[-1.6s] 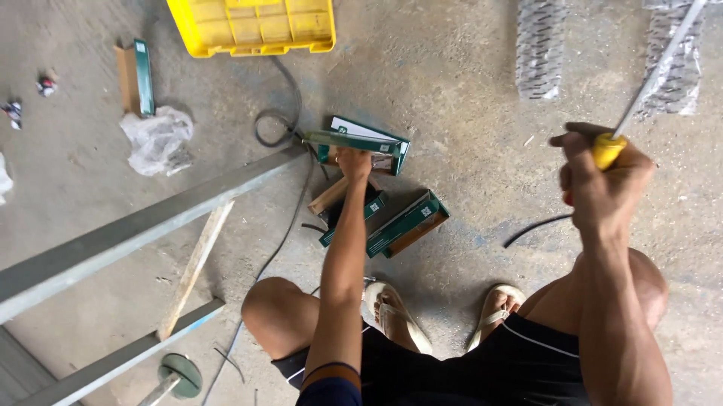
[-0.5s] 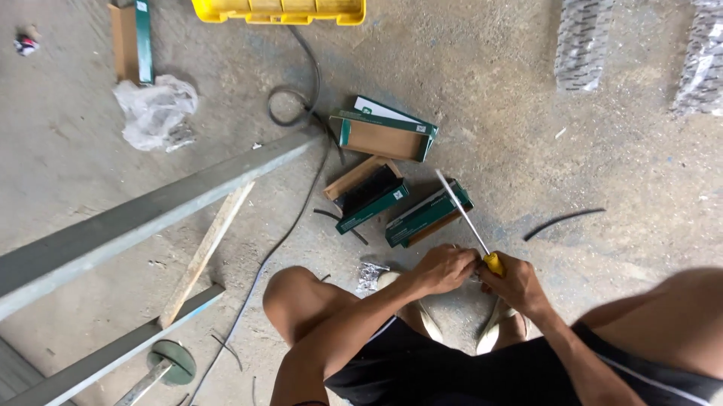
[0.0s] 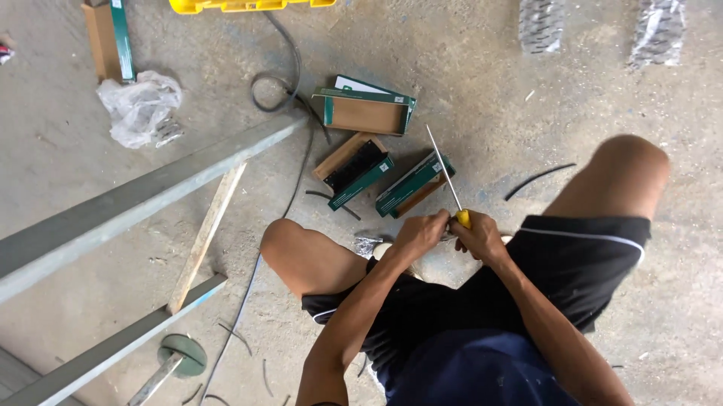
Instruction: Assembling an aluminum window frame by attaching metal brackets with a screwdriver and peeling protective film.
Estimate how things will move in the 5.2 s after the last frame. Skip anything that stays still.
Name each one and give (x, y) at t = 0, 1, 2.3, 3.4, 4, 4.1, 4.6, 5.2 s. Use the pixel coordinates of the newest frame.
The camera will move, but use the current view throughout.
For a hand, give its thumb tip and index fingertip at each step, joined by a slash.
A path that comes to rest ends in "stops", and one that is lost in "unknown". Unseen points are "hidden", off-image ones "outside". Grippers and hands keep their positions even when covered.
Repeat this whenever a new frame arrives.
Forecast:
yellow and red screwdriver: (454, 195) (461, 181) (476, 166) (456, 173) (442, 176) (440, 174) (436, 176) (449, 175)
clear plastic bag of hardware: (447, 235) (427, 215) (410, 202) (416, 199) (413, 196) (411, 198) (412, 205) (415, 198)
left hand: (441, 223)/(444, 224) (414, 207)/(414, 201) (399, 190)/(406, 187) (388, 196)/(394, 204) (392, 195)/(399, 205) (388, 190)/(394, 198) (399, 191)/(397, 193) (400, 194)/(392, 195)
right hand: (450, 226)/(454, 232) (434, 193)/(435, 198) (452, 184)/(454, 186) (438, 193)/(441, 199) (427, 196)/(430, 197) (426, 196)/(428, 196) (423, 198)/(426, 201) (429, 195)/(431, 195)

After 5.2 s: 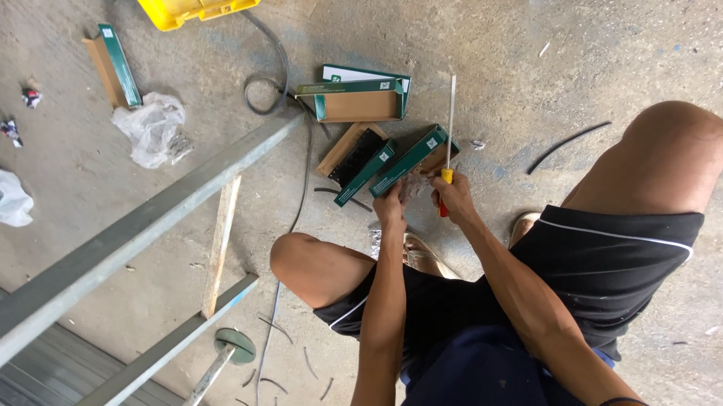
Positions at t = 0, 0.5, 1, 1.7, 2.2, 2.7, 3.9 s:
yellow and red screwdriver: (450, 153) (452, 150) (463, 142) (517, 129) (493, 138) (479, 146) (484, 167)
clear plastic bag of hardware: (416, 183) (419, 179) (424, 170) (594, 34) (609, 32) stops
left hand: (400, 179)/(395, 180) (406, 172)/(408, 171) (408, 167)/(405, 165) (400, 178)/(396, 177) (403, 196)/(401, 191) (400, 180)/(398, 185) (397, 155)/(403, 162)
right hand: (430, 179)/(433, 177) (430, 174)/(438, 175) (442, 171)/(445, 168) (481, 141)/(490, 139) (464, 156)/(465, 154) (452, 164)/(453, 163) (460, 181)/(460, 181)

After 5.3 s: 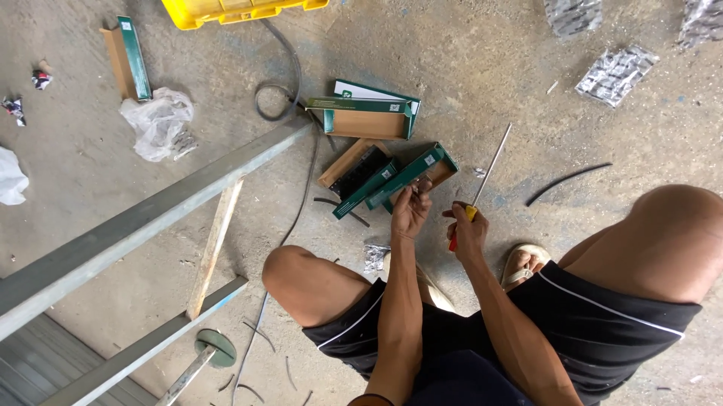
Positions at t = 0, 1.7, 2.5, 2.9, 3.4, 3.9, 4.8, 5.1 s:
yellow and red screwdriver: (478, 193) hidden outside outside outside outside outside outside
black metal hinge: (359, 171) hidden outside outside outside outside outside outside

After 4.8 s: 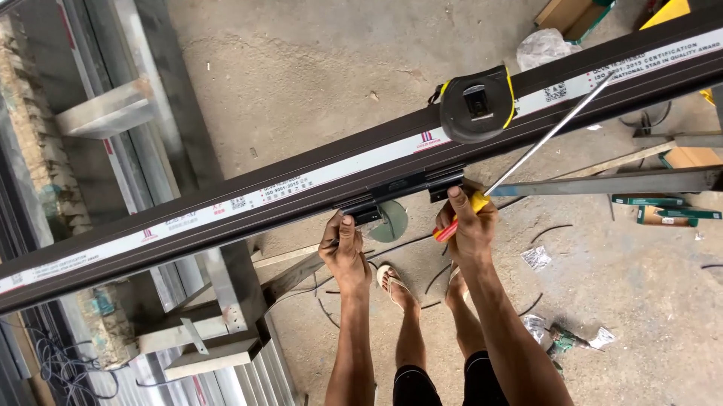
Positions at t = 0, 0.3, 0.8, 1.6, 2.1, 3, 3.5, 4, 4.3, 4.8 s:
yellow and red screwdriver: (511, 171) (512, 173) (517, 190) (499, 255) (535, 146) (535, 144) (513, 152) (461, 157) (507, 244) (473, 327)
small metal backing plate: hidden hidden hidden (428, 265) (458, 172) hidden hidden hidden hidden hidden
left hand: (346, 221)/(345, 211) (349, 218)/(346, 209) (330, 231)/(340, 218) (407, 273)/(412, 268) (431, 185)/(433, 181) (422, 168)/(414, 179) (392, 206)/(373, 206) (371, 209)/(362, 197) (362, 270)/(367, 264) (382, 282)/(390, 281)
right hand: (454, 186)/(460, 194) (454, 189)/(456, 197) (464, 195)/(463, 191) (455, 276)/(451, 266) (477, 174)/(481, 161) (471, 170)/(475, 153) (454, 183)/(459, 162) (425, 200)/(419, 172) (466, 267)/(462, 247) unknown

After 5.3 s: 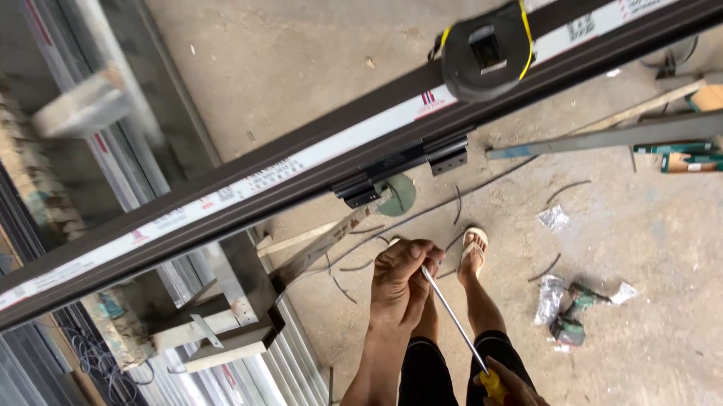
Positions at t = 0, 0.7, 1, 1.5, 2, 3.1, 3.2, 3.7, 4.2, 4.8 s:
yellow and red screwdriver: (472, 347) (481, 329) (486, 322) (457, 263) (453, 261) (453, 253) (455, 253) (452, 257) (458, 264) (466, 259)
left hand: (420, 251)/(424, 247) (427, 225)/(438, 233) (436, 219)/(445, 223) (409, 161)/(426, 161) (427, 185)/(441, 191) (368, 164)/(315, 113) (367, 163)/(314, 112) (369, 161)/(314, 113) (394, 277)/(393, 274) (373, 255)/(380, 244)
right hand: (501, 393)/(491, 358) (496, 376)/(511, 344) (499, 368)/(515, 335) (465, 317)/(481, 279) (465, 331)/(481, 285) (494, 296)/(471, 257) (500, 292)/(465, 256) (477, 301)/(454, 269) (481, 311)/(465, 255) (497, 286)/(462, 294)

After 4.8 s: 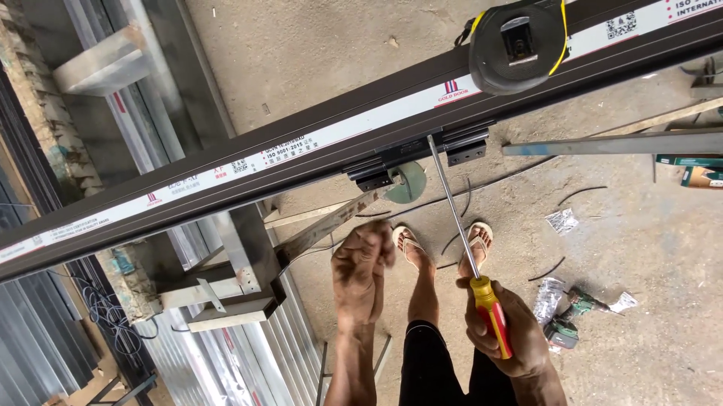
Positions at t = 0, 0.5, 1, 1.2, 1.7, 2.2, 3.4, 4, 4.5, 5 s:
yellow and red screwdriver: (469, 254) (465, 287) (462, 280) (444, 268) (424, 265) (438, 260) (434, 266) (429, 284) (562, 395) outside
left hand: (376, 241)/(384, 230) (393, 189)/(400, 183) (394, 181)/(400, 177) (391, 165)/(404, 158) (404, 208)/(417, 206) (415, 200)/(420, 204) (382, 167)/(356, 130) (392, 148)/(366, 96) unknown
right hand: (497, 284)/(461, 289) (476, 334)/(492, 306) (471, 323)/(491, 300) (444, 318)/(468, 292) (440, 312)/(421, 291) (465, 305)/(431, 304) (451, 321)/(431, 293) (468, 316)/(466, 265) (553, 400)/outside outside

